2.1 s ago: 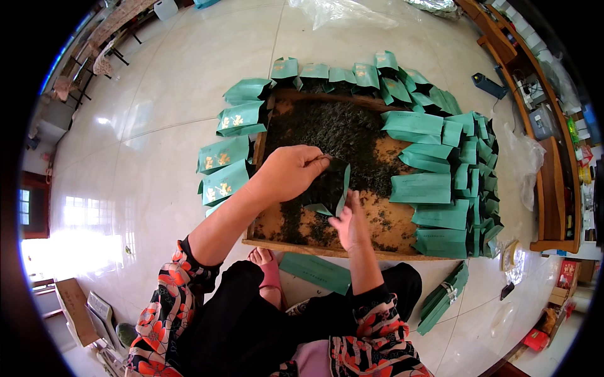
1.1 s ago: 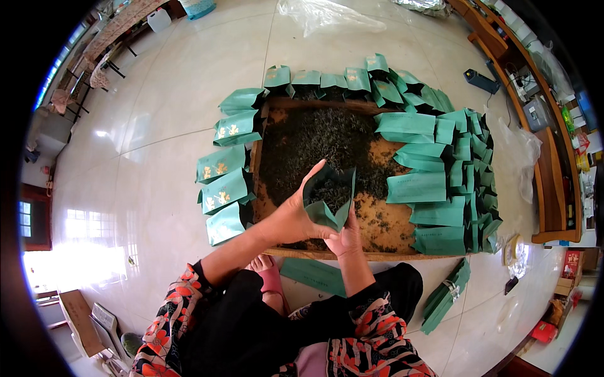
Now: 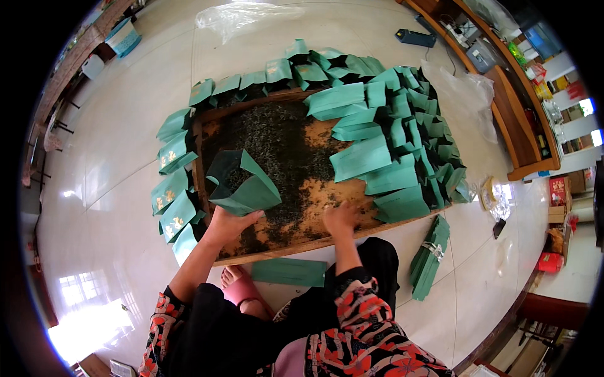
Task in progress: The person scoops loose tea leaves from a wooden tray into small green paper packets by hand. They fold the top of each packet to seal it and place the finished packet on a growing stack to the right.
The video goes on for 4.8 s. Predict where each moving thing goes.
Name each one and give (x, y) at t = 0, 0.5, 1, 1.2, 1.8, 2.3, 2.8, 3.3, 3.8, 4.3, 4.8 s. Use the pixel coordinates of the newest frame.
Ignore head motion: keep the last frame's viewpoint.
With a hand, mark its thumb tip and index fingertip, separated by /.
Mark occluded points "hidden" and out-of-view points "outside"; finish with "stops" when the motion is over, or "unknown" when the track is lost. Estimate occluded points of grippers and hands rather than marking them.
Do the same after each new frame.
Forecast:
green paper tea packet: (243, 184) (278, 188) (355, 213) (366, 204) (374, 189) stops
green paper tea packet: (289, 272) (289, 272) (289, 272) (289, 272) (289, 272) (289, 272) (289, 272) (289, 272) (289, 272) (292, 269) (298, 256)
left hand: (262, 213)/(259, 197) (288, 218)/(285, 192) (332, 227)/(350, 200) (346, 210)/(359, 183) (323, 226)/(325, 212) (299, 244)/(296, 241) (277, 218)/(276, 207) (292, 250)/(295, 242) (289, 255)/(292, 247) (286, 283)/(297, 268) (282, 258)/(279, 254)
right hand: (318, 209)/(334, 200) (334, 219)/(347, 210) (360, 228)/(377, 208) (377, 212)/(386, 209) (390, 206)/(406, 198) (413, 269)/(426, 264) (415, 293)/(421, 288) (412, 290)/(418, 290) (408, 291)/(418, 288) (412, 292)/(418, 289) (410, 278)/(413, 272)

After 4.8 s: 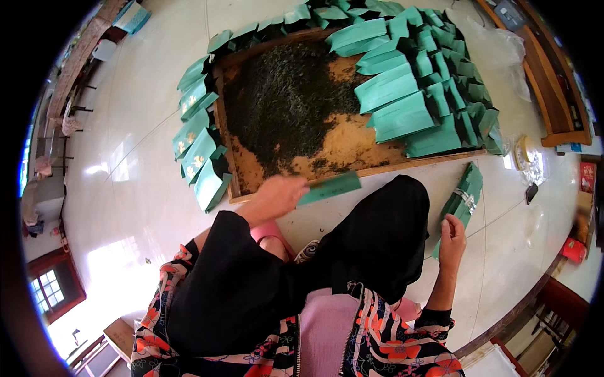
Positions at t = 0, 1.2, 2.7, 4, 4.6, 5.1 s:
green paper tea packet: (323, 189) (252, 137) (288, 132) (292, 131) (290, 115) (326, 144)
left hand: (305, 191)/(302, 188) (252, 134)/(249, 137) (280, 153)/(282, 155) (282, 152)/(278, 117) (292, 160)/(297, 139) (319, 187)/(328, 159)
right hand: (441, 225)/(444, 219) (318, 191)/(316, 187) (319, 134)/(322, 127) (318, 149)/(315, 136) (322, 156)/(313, 161) (322, 152)/(321, 140)

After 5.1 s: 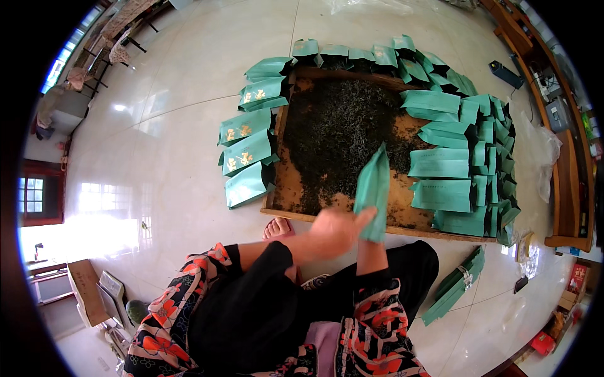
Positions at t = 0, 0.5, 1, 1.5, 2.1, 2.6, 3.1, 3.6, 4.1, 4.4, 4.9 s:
green paper tea packet: (372, 193) (370, 220) (369, 235) (357, 252) (363, 262) (366, 250) (380, 162) (263, 83) (320, 146) (345, 214) (339, 216)
left hand: (354, 231)/(371, 209) (346, 184)/(343, 180) (344, 189)/(339, 197) (333, 180)/(333, 172) (352, 211)/(354, 219) (345, 211)/(347, 210) (362, 220)/(357, 174) (262, 141)/(267, 131) (301, 204)/(306, 190) (306, 233)/(310, 230) (301, 246)/(306, 237)
right hand: (364, 198)/(366, 186) (368, 212)/(372, 197) (355, 235)/(358, 217) (353, 248)/(354, 230) (354, 249)/(355, 231) (359, 252)/(358, 235) (363, 203)/(368, 183) (322, 222)/(322, 220) (378, 111)/(378, 113) (377, 91)/(385, 97) (356, 101)/(363, 99)

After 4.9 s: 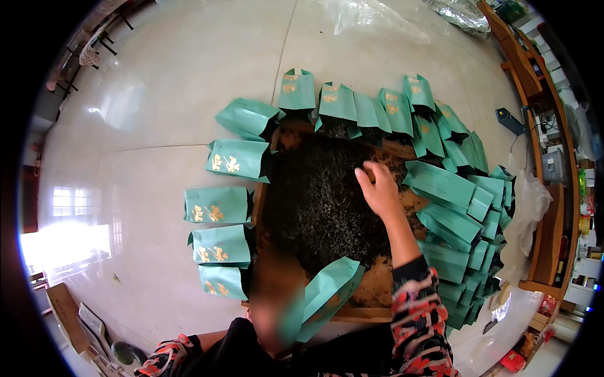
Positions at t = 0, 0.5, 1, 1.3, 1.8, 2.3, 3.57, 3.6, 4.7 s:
green paper tea packet: (323, 299) (314, 303) (299, 261) (337, 205) (349, 185) (332, 218) (325, 232) (326, 232) (313, 215)
handful of loose tea leaves: hidden hidden hidden (343, 246) (338, 237) (345, 239) (373, 239) (371, 239) hidden
left hand: (285, 329)/(289, 321) (281, 334)/(286, 316) (255, 276)/(262, 255) (294, 211)/(303, 195) (323, 209)/(326, 199) (295, 235)/(300, 217) (354, 217)/(342, 216) (353, 217)/(342, 216) (320, 182)/(320, 180)
right hand: (355, 174)/(363, 167) (327, 192)/(335, 177) (378, 257)/(377, 249) (390, 268)/(384, 262) (371, 223)/(354, 211) (372, 228)/(363, 214) (412, 229)/(390, 218) (409, 230)/(389, 217) (403, 199)/(401, 196)

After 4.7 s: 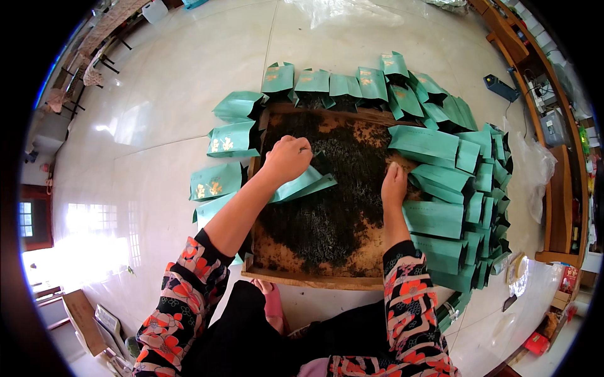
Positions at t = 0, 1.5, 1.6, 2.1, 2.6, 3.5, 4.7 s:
green paper tea packet: (302, 184) (317, 212) (320, 212) (325, 209) (319, 214) (305, 201) (320, 206)
handful of loose tea leaves: (354, 193) (380, 189) (378, 191) hidden hidden hidden hidden
left hand: (305, 152)/(306, 152) (331, 184)/(324, 183) (335, 182)/(329, 181) (341, 176)/(338, 174) (334, 179)/(341, 172) (300, 166)/(309, 157) (311, 211)/(323, 174)
right hand: (392, 165)/(391, 164) (416, 175)/(394, 158) (421, 176)/(400, 158) (404, 181)/(390, 160) (324, 230)/(333, 202) (346, 210)/(333, 214) (364, 220)/(359, 216)

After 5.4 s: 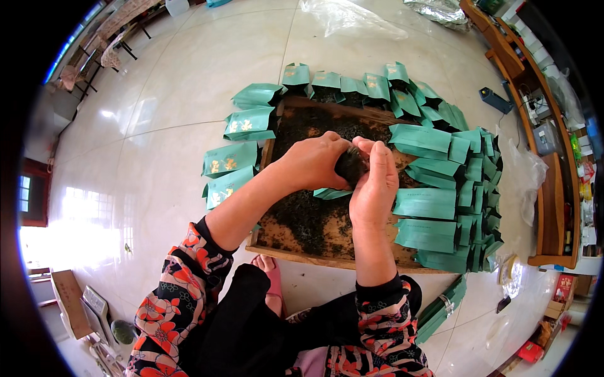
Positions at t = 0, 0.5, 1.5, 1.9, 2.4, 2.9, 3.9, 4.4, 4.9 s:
green paper tea packet: (335, 187) (336, 183) (349, 193) (351, 194) (351, 199) (339, 208) (339, 223) (399, 256) (412, 252)
left hand: (342, 184)/(346, 148) (335, 208)/(339, 146) (346, 229)/(344, 165) (347, 236)/(346, 163) (339, 226)/(336, 171) (333, 237)/(333, 190) (328, 246)/(333, 216) (378, 261)/(400, 237) (374, 251)/(386, 237)
right hand: (382, 148)/(366, 143) (350, 188)/(357, 172) (360, 194)/(340, 182) (370, 195)/(348, 183) (371, 198)/(351, 183) (363, 209)/(340, 196) (356, 253)/(372, 227) (409, 273)/(416, 269) (430, 269)/(434, 273)

